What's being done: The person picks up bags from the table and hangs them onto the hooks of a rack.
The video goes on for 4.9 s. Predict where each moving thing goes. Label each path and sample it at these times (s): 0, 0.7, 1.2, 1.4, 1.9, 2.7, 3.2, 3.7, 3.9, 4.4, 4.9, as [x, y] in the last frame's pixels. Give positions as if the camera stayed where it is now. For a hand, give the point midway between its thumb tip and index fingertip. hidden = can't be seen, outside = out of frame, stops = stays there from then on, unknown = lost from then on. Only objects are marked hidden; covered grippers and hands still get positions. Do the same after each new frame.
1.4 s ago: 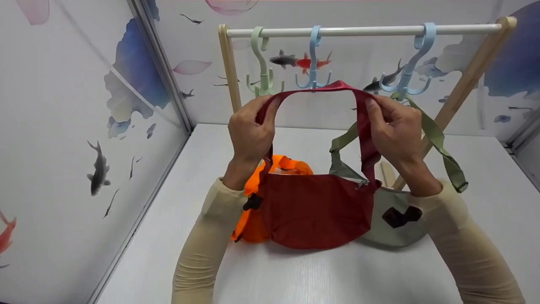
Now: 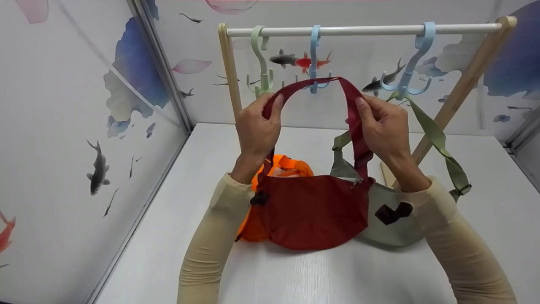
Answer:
dark red shoulder bag: [316, 209] [317, 217] stops
left hand: [285, 100] [294, 112] [301, 120] [301, 120] [299, 115] [291, 116] [284, 121] [278, 131] [274, 135] [269, 145] [264, 152]
right hand: [358, 101] [351, 115] [344, 123] [344, 123] [341, 126] [340, 130] [342, 134] [348, 135] [351, 136] [351, 144] [348, 155]

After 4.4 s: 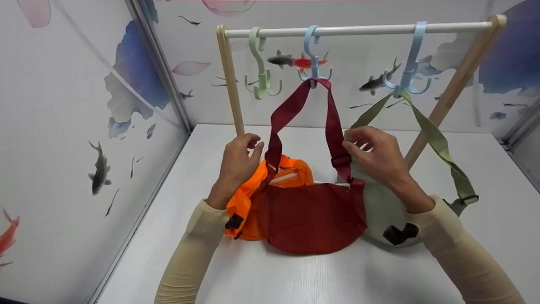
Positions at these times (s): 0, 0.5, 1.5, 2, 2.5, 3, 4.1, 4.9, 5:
bright orange waist bag: [253, 193] [253, 193] [253, 193] [253, 193] [253, 193] [253, 193] [250, 198] [250, 205] [251, 209]
left hand: [267, 143] [263, 151] [249, 167] [245, 173] [248, 181] [251, 186] [242, 193] [250, 176] [251, 174]
right hand: [348, 141] [345, 153] [336, 173] [327, 183] [323, 192] [321, 198] [314, 205] [295, 209] [291, 206]

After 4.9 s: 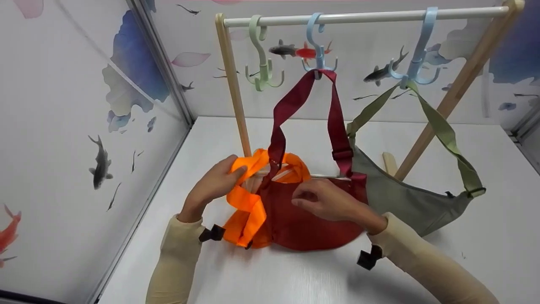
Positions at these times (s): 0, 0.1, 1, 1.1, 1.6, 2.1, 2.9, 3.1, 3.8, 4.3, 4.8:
bright orange waist bag: [251, 204] [252, 208] [260, 227] [260, 233] [259, 235] [272, 259] [283, 257] [283, 247] [283, 240] [277, 234] [278, 229]
left hand: [252, 170] [253, 168] [283, 179] [283, 185] [270, 173] [284, 178] [255, 144] [251, 134] [252, 115] [251, 92] [253, 89]
right hand: [297, 203] [293, 200] [278, 169] [280, 165] [286, 168] [295, 182] [300, 174] [303, 161] [314, 134] [318, 112] [318, 91]

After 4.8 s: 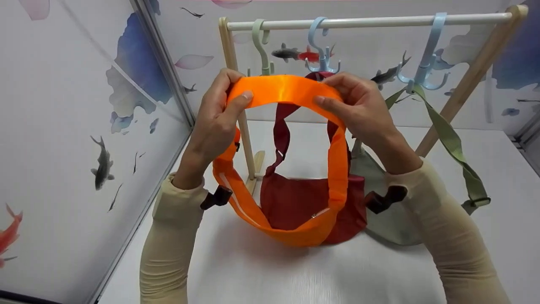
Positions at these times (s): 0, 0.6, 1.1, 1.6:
left hand: [256, 92] [254, 92] [250, 83] [252, 79]
right hand: [320, 95] [320, 85] [312, 83] [310, 82]

